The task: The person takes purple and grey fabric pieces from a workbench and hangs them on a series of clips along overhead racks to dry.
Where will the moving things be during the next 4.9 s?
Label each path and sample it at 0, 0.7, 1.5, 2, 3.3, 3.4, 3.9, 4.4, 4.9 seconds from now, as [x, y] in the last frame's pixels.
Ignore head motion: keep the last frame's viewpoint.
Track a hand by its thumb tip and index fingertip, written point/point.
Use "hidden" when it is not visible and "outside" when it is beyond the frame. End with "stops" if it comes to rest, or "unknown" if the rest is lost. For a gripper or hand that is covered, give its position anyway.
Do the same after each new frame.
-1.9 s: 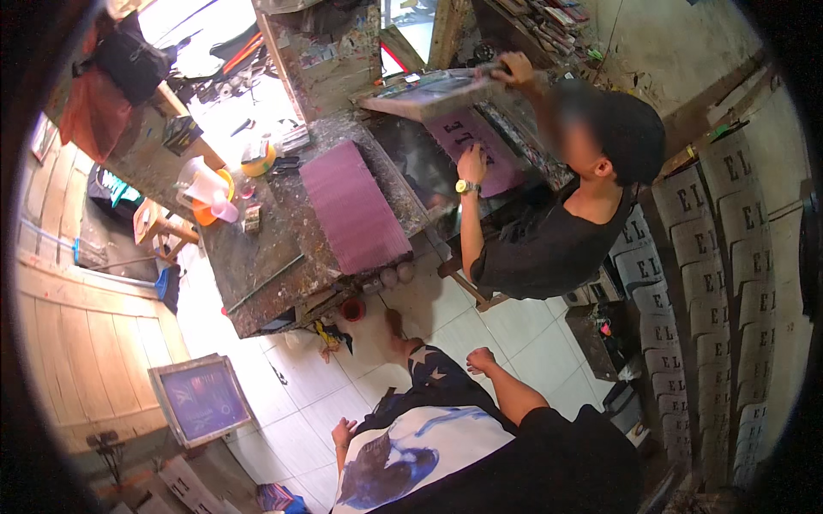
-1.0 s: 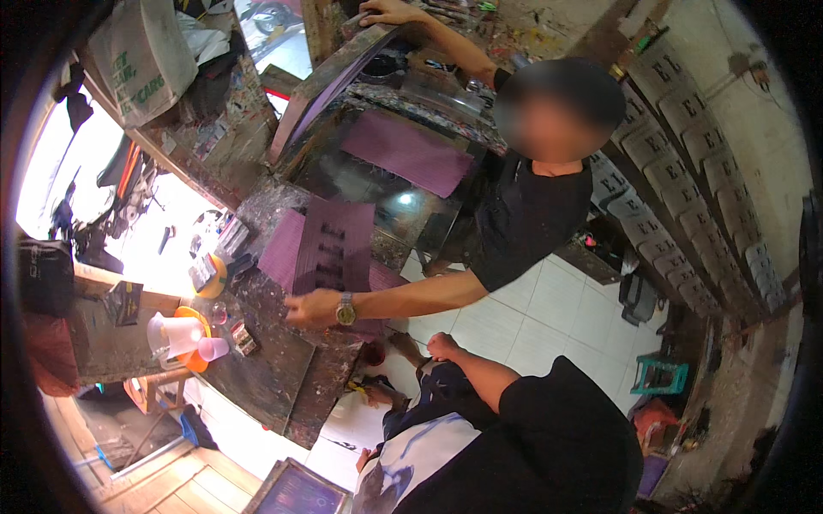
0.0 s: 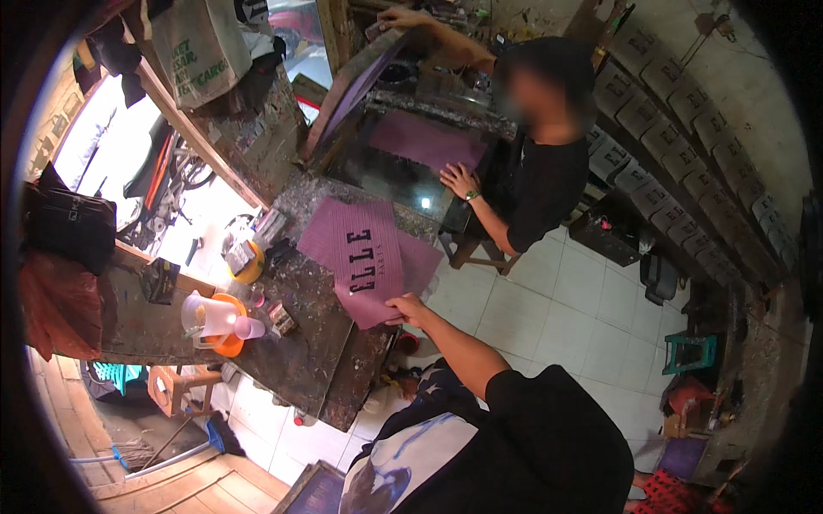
purple fabric piece printed ELLE: [368, 261] [316, 347] [294, 354] [298, 354] [268, 384] [265, 397] [268, 395] [283, 372] [280, 382]
left hand: [359, 444]/[365, 449] [346, 371]/[344, 351] [246, 370]/[249, 358] [261, 378]/[239, 376] [222, 426]/[235, 403] [224, 433]/[234, 410] [225, 442]/[244, 419] [242, 457]/[257, 432] [244, 441]/[249, 423]
right hand: [386, 302]/[385, 305] [322, 346]/[321, 347] [350, 375]/[345, 369] [361, 362]/[363, 359] [465, 369]/[472, 375] [462, 364]/[466, 368] [424, 298]/[428, 299] [412, 291]/[421, 292] [403, 297]/[406, 297]

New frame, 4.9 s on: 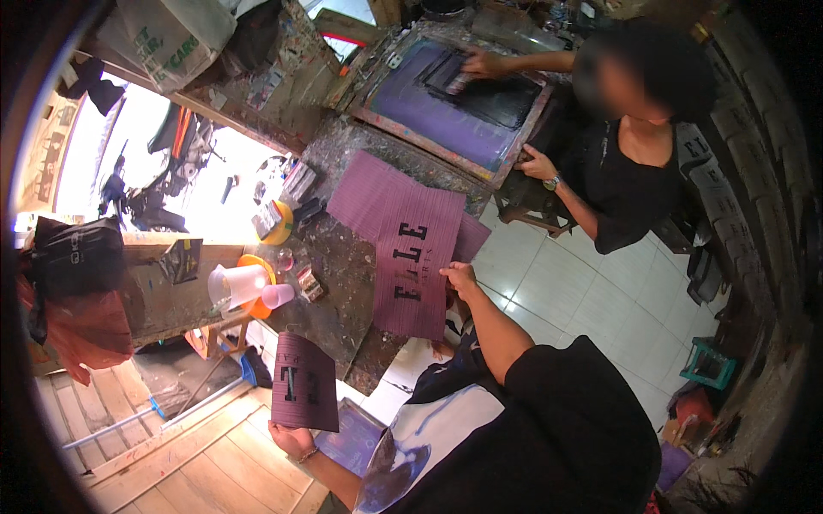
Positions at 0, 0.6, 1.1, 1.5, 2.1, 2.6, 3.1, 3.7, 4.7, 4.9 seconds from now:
purple fabric piece printed ELLE: [302, 382] [295, 373] [336, 370] [473, 399] [605, 369] [658, 324] [647, 442] [655, 489] outside outside
purple fabric piece printed ELLE: [417, 262] [427, 300] [514, 408] [587, 421] [647, 428] [649, 422] [596, 506] outside outside hidden
left hand: [270, 419]/[275, 401] [254, 402]/[260, 389] [294, 382]/[304, 371] [422, 398]/[446, 389] [583, 352]/[584, 354] [655, 303]/[651, 308] [671, 424]/[664, 428] [675, 478]/[670, 480] outside outside
right hand: [442, 271]/[445, 271] [453, 300]/[453, 294] [558, 386]/[558, 379] [598, 422]/[600, 414] [652, 425]/[651, 422] [632, 442]/[635, 437] [586, 512]/[583, 510] outside outside unknown

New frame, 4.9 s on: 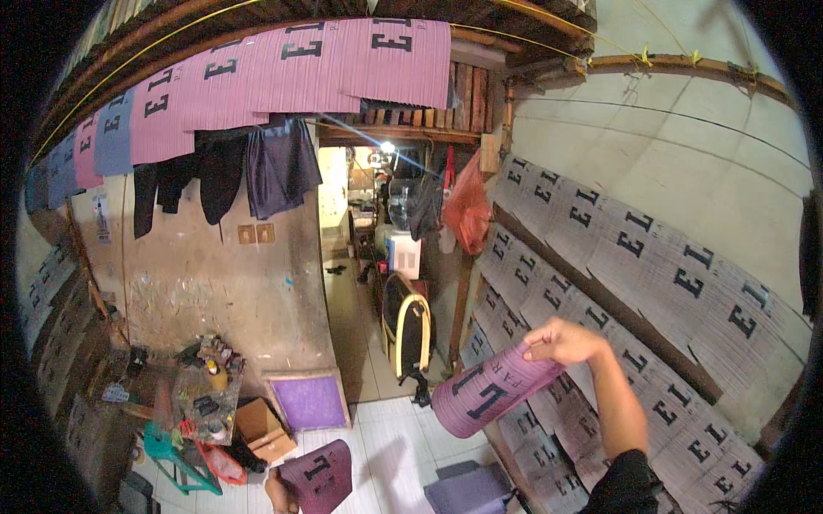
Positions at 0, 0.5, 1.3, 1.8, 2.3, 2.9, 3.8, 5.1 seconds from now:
purple fabric piece printed ELLE: [318, 475] [319, 392] hidden hidden [366, 392] [353, 470] [325, 465] hidden
purple fabric piece printed ELLE: [494, 389] [494, 99] [497, 109] [497, 50] [540, 284] [533, 437] [446, 388] [508, 55]
left hand: [273, 467]/[285, 465] [292, 403]/[303, 409] [307, 394]/[320, 398] [311, 398]/[322, 400] [335, 389]/[341, 390] [315, 455]/[321, 457] [285, 459]/[297, 462] [332, 378]/[341, 382]
right hand: [529, 356]/[525, 356] [548, 46]/[536, 33] [519, 48]/[508, 45] [531, 36]/[523, 33] [579, 279]/[575, 280] [558, 427]/[561, 423] [472, 379]/[470, 376] [525, 35]/[515, 33]

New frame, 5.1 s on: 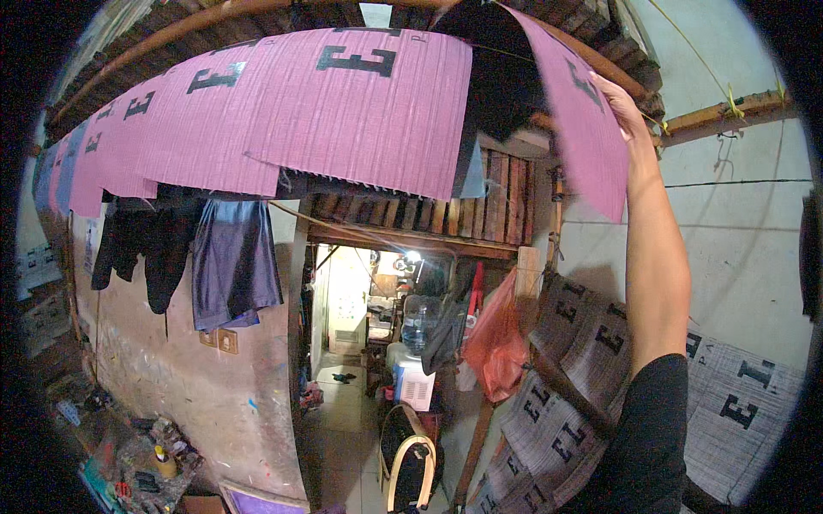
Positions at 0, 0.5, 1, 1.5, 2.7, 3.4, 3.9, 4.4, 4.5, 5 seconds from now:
purple fabric piece printed ELLE: hidden hidden outside outside [637, 153] [638, 94] [616, 97] [625, 145] [627, 144] [584, 150]
purple fabric piece printed ELLE: [566, 103] [524, 116] [525, 126] stops
right hand: [588, 73]/[571, 70] [562, 71]/[551, 82] [411, 493]/[403, 505] outside/[456, 513] [665, 129]/[652, 129] [660, 89]/[648, 94] [638, 67]/[626, 67] [634, 106]/[630, 114] [631, 106]/[631, 116] [642, 133]/[644, 135]

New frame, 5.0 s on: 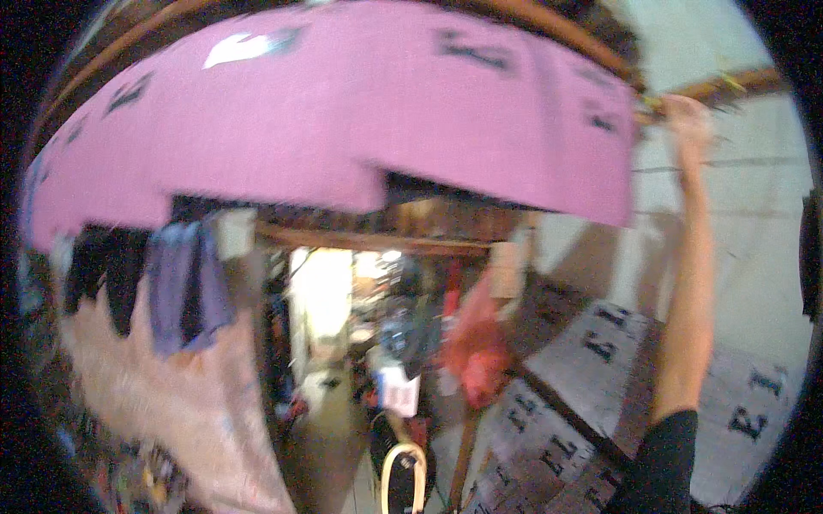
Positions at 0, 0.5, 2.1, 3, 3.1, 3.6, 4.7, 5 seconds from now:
right hand: [658, 114]/[659, 117] outside unknown

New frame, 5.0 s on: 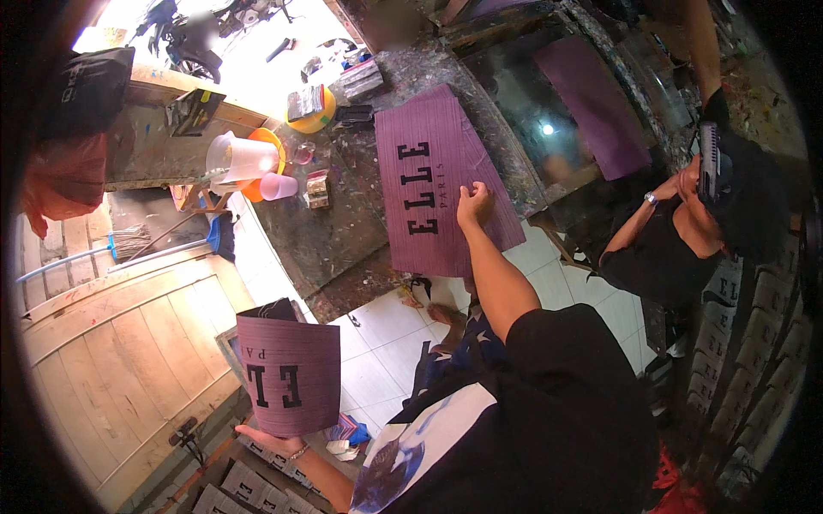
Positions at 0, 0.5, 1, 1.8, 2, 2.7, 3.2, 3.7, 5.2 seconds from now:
purple fabric piece printed ELLE: [288, 373] [288, 375] [261, 361] [268, 471] [300, 508] outside outside outside outside
purple fabric piece printed ELLE: [424, 190] [423, 188] [414, 207] [453, 419] [477, 449] [493, 491] [463, 488] [459, 490] [442, 492]
left hand: [237, 426]/[256, 393] [239, 426]/[258, 394] [212, 396]/[233, 367] [242, 364]/[265, 354] [278, 387]/[299, 377] [368, 435]/[387, 436] [349, 400]/[358, 409] [345, 386]/[358, 393] [355, 382]/[368, 389]
right hand: [465, 187]/[475, 187] [464, 186]/[469, 188] [444, 194]/[454, 188] [491, 424]/[496, 419] [507, 456]/[512, 453] [504, 497]/[506, 493] [480, 498]/[479, 494] [471, 502]/[474, 498] [461, 505]/[464, 502]

